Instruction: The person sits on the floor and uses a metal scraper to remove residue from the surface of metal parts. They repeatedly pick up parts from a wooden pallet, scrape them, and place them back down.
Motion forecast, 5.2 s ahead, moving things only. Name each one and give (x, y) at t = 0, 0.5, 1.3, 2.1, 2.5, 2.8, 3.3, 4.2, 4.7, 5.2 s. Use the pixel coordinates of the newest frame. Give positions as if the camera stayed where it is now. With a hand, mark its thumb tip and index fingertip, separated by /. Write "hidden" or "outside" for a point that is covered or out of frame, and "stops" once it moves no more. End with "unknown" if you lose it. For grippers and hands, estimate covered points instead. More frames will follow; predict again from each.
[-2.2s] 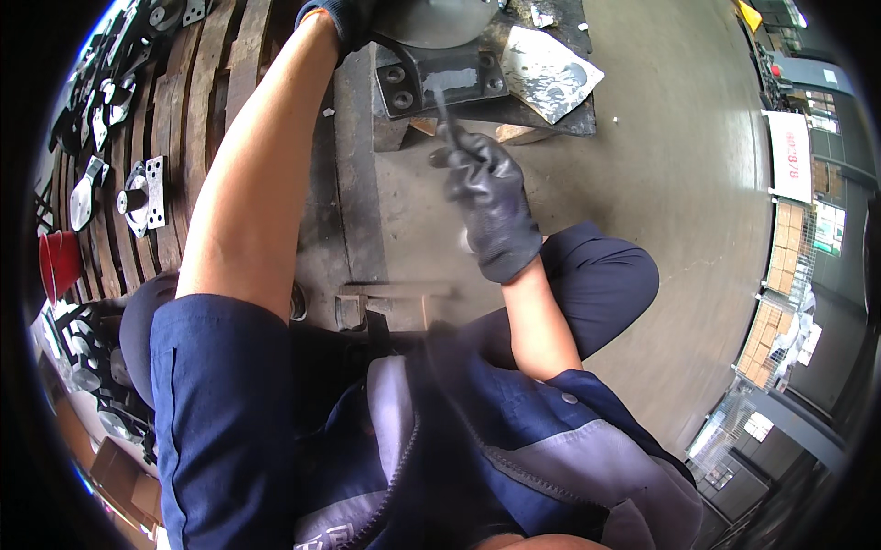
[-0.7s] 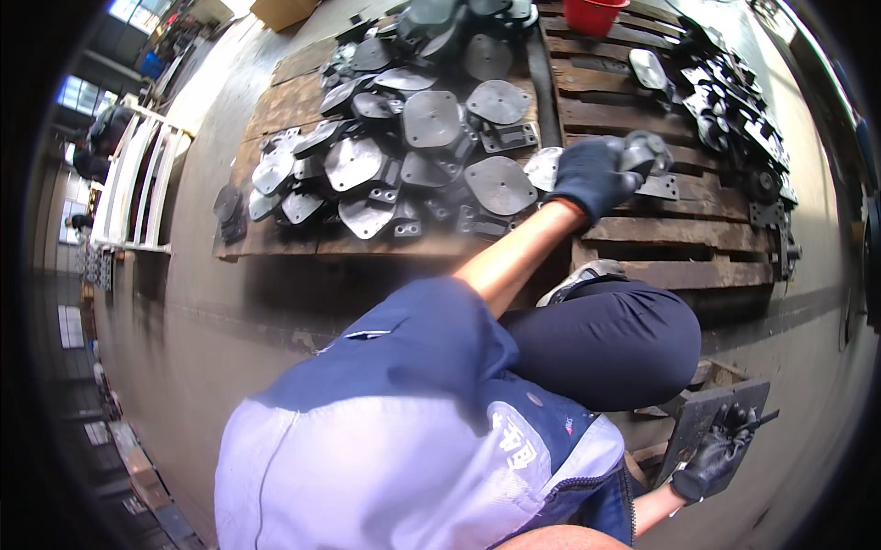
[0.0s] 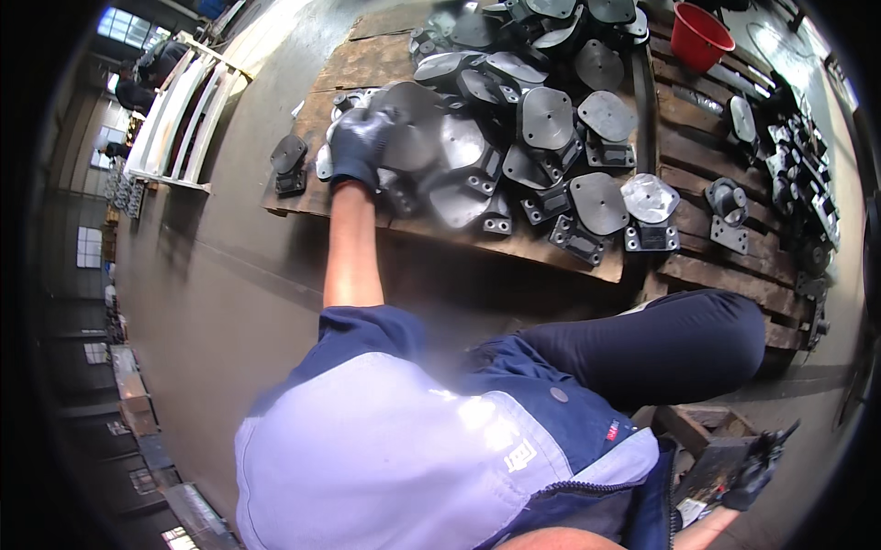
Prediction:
thin metal scraper: (785, 434) (798, 441) (809, 419) (791, 438) (774, 465) (747, 494) (734, 497) (745, 483) (744, 488) (747, 474)
metal bracket with oval plate: (409, 137) (338, 151) (341, 169) (348, 168) (413, 166) (413, 166) hidden hidden hidden hidden
metal bracket with oval plate: (727, 210) (727, 210) (727, 210) (727, 210) (727, 210) (727, 210) (727, 210) (730, 225) (757, 253) (750, 248)
left hand: (389, 107)/(382, 114) (317, 129)/(310, 143) (308, 164)/(315, 160) (320, 159)/(326, 153) (387, 146)/(372, 146) (616, 185)/(610, 179) (702, 224)/(701, 218) (736, 235)/(734, 224) (725, 230)/(712, 227) (746, 239)/(742, 238)
right hand: (775, 455)/(778, 440) (789, 455)/(791, 440) (800, 434)/(801, 419) (778, 451)/(781, 434) (762, 480)/(768, 462) (736, 504)/(742, 490) (727, 510)/(730, 497) (739, 491)/(732, 483) (738, 491)/(732, 483) (741, 479)/(737, 471)

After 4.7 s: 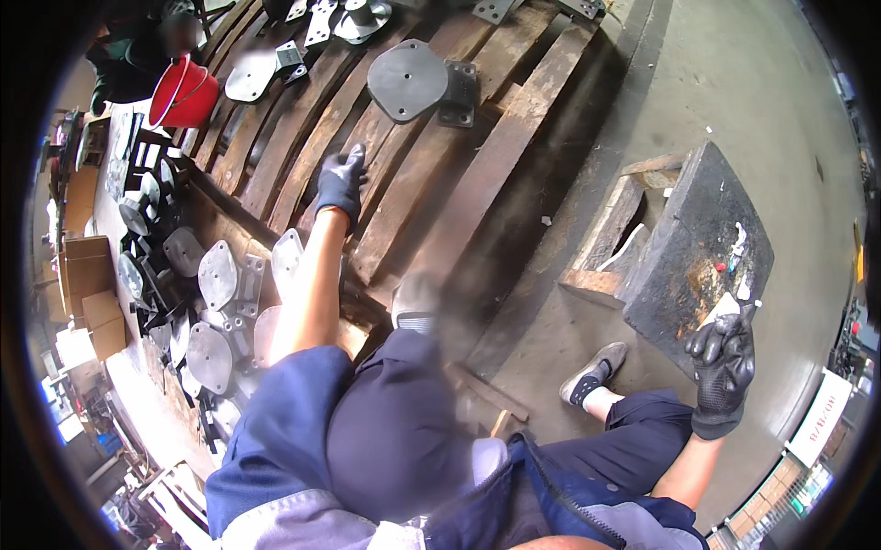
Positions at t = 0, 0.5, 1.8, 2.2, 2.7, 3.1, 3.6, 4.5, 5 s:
thin metal scraper: (747, 316) (732, 296) (757, 318) (790, 338) (766, 399) (764, 391) (768, 357) (768, 350) (761, 338)
metal bracket with oval plate: (420, 84) (411, 92) (399, 179) stops
metal bracket with red-spotted oval plate: outside outside outside outside outside outside (437, 19) (424, 31) (374, 106)
left hand: (361, 145)/(360, 157) (391, 102)/(397, 100) (520, 327)/(515, 317) (540, 141)/(530, 144) outside outside (384, 54)/(382, 47) (413, 41)/(412, 36) (336, 120)/(333, 125)
right hand: (740, 341)/(721, 329) (726, 321)/(710, 311) (750, 361)/(741, 329) (767, 362)/(783, 355) (745, 413)/(759, 410) (744, 407)/(757, 400) (747, 381)/(762, 369) (749, 371)/(763, 360) (744, 363)/(761, 354)

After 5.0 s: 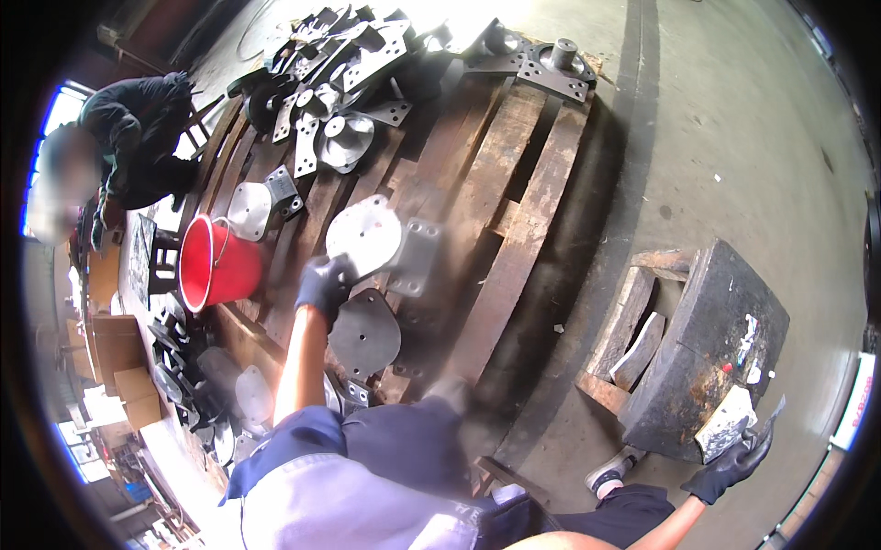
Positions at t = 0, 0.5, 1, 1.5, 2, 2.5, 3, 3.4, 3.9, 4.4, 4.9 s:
thin metal scraper: (775, 411) (776, 427) (760, 463) (772, 451) (781, 420) (712, 393) (541, 294) (537, 290) (531, 235) (515, 176) (436, 247)
metal bracket with oval plate: (559, 67) (559, 67) (552, 61) (556, 146) (488, 224) (488, 224) (495, 255) (490, 253) (486, 257) (490, 184) (490, 184)
left hand: (345, 261)/(343, 260) (533, 107)/(538, 81) (541, 72)/(533, 71) (546, 179)/(542, 173) (469, 274)/(487, 279) (416, 254)/(422, 257) (496, 200)/(488, 212) (469, 190)/(471, 187) (469, 218)/(463, 223) (394, 164)/(382, 149) (347, 210)/(355, 228)
right hand: (756, 439)/(774, 426) (751, 454)/(768, 442) (734, 489)/(755, 474) (747, 480)/(767, 464) (763, 445)/(777, 431) (684, 451)/(695, 403) (532, 315)/(523, 306) (536, 313)/(528, 306) (528, 258)/(521, 243) (520, 194)/(514, 187) (438, 266)/(427, 258)

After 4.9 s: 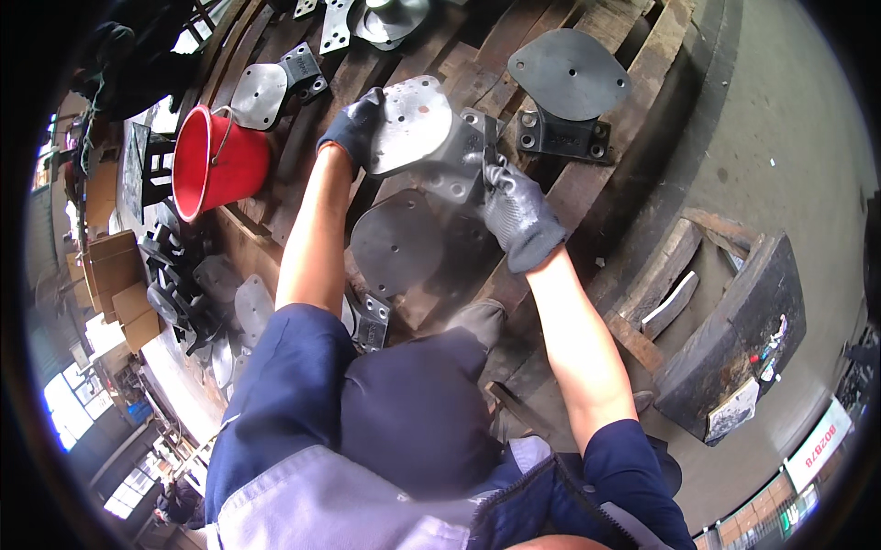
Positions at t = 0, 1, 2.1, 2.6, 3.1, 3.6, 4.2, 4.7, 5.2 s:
thin metal scraper: (490, 147) (710, 425) (735, 461) (745, 464) (748, 487) (724, 423) (723, 418) (712, 420) (723, 415)
metal bracket with red-spotted oval plate: (428, 135) (738, 368) (738, 412) (728, 387) stops
left hand: (383, 91)/(388, 113) (770, 312)/(754, 304) (738, 427)/(742, 407) (576, 415)/(575, 407) (601, 429)/(598, 416) (679, 422)/(705, 405) (693, 421)/(698, 393) (689, 421)/(697, 398) (687, 423)/(690, 405)
right hand: (490, 169)/(478, 158) (706, 438)/(698, 422) (738, 471)/(740, 455) (738, 468)/(726, 477) (734, 493)/(736, 483) (719, 432)/(711, 434) (718, 430)/(716, 429) (713, 428)/(711, 425) (719, 426)/(717, 426)

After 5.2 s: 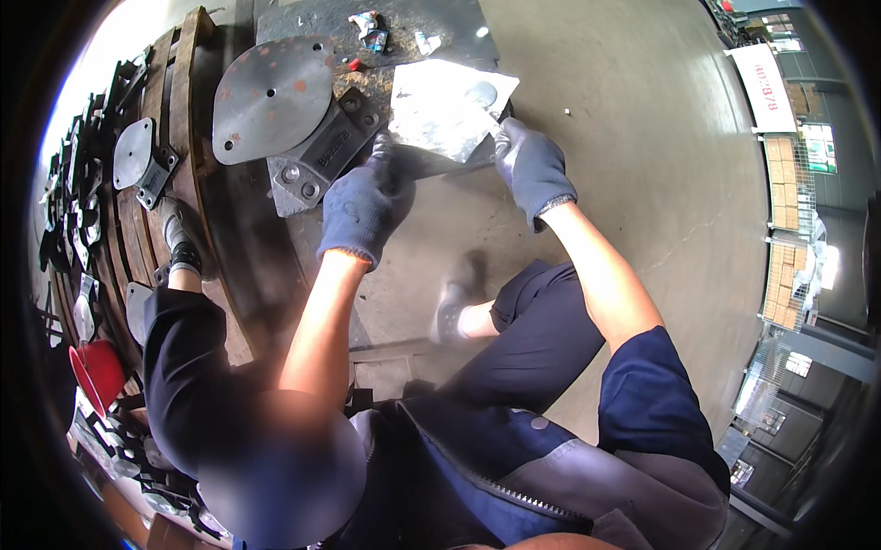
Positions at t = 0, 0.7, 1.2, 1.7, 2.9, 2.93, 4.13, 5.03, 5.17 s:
thin metal scraper: (489, 124) (490, 117) (475, 143) (483, 121) (490, 124) (493, 123) (486, 148) (465, 157) (450, 141)
left hand: (407, 177)/(393, 164) (404, 174)/(386, 157) (407, 179)/(391, 171) (408, 179)/(393, 174) (410, 169)/(393, 170) (409, 169)/(391, 171) (401, 177)/(388, 156) (232, 108)/(228, 97) (233, 82)/(241, 90)
right hand: (501, 134)/(508, 139) (501, 133)/(505, 126) (484, 152)/(483, 146) (492, 138)/(492, 134) (498, 140)/(495, 134) (497, 141)/(494, 135) (503, 164)/(507, 158) (479, 171)/(476, 181) (465, 159)/(457, 166)

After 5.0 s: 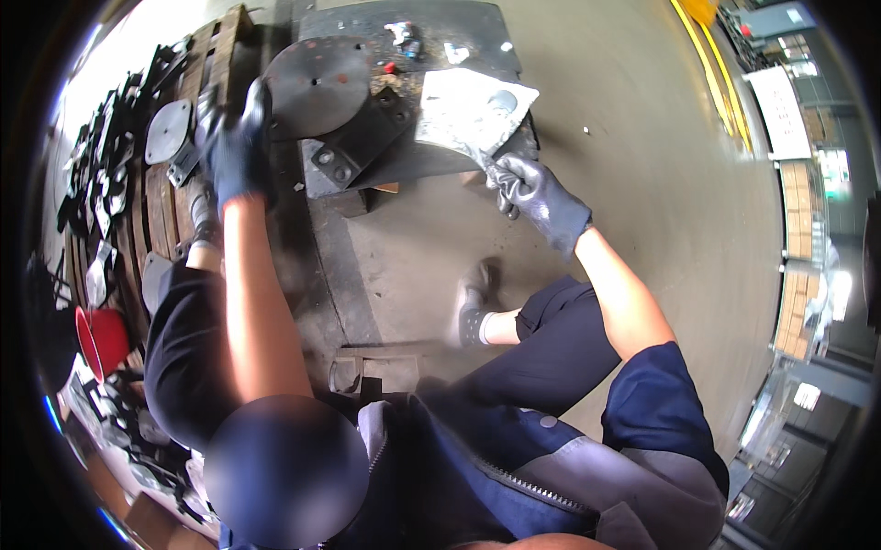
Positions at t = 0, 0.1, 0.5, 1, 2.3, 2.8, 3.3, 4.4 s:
thin metal scraper: (483, 159) (470, 143) (427, 111) (370, 129) (359, 132) (372, 132) (366, 130) (375, 134)
metal bracket with red-spotted oval plate: (332, 103) (326, 102) (326, 94) (328, 91) (311, 101) (320, 100) (321, 102) (325, 105)
left hand: (271, 96)/(266, 86) (270, 75)/(276, 84) (302, 62)/(297, 74) (301, 57)/(298, 72) (296, 100)/(302, 76) (300, 96)/(307, 71) (305, 95)/(313, 65) (304, 90)/(309, 67)
right hand: (496, 173)/(492, 183) (483, 160)/(475, 167) (448, 132)/(432, 121) (423, 123)/(390, 113) (393, 115)/(411, 103) (430, 128)/(400, 120) (408, 131)/(394, 139) (400, 157)/(395, 147)

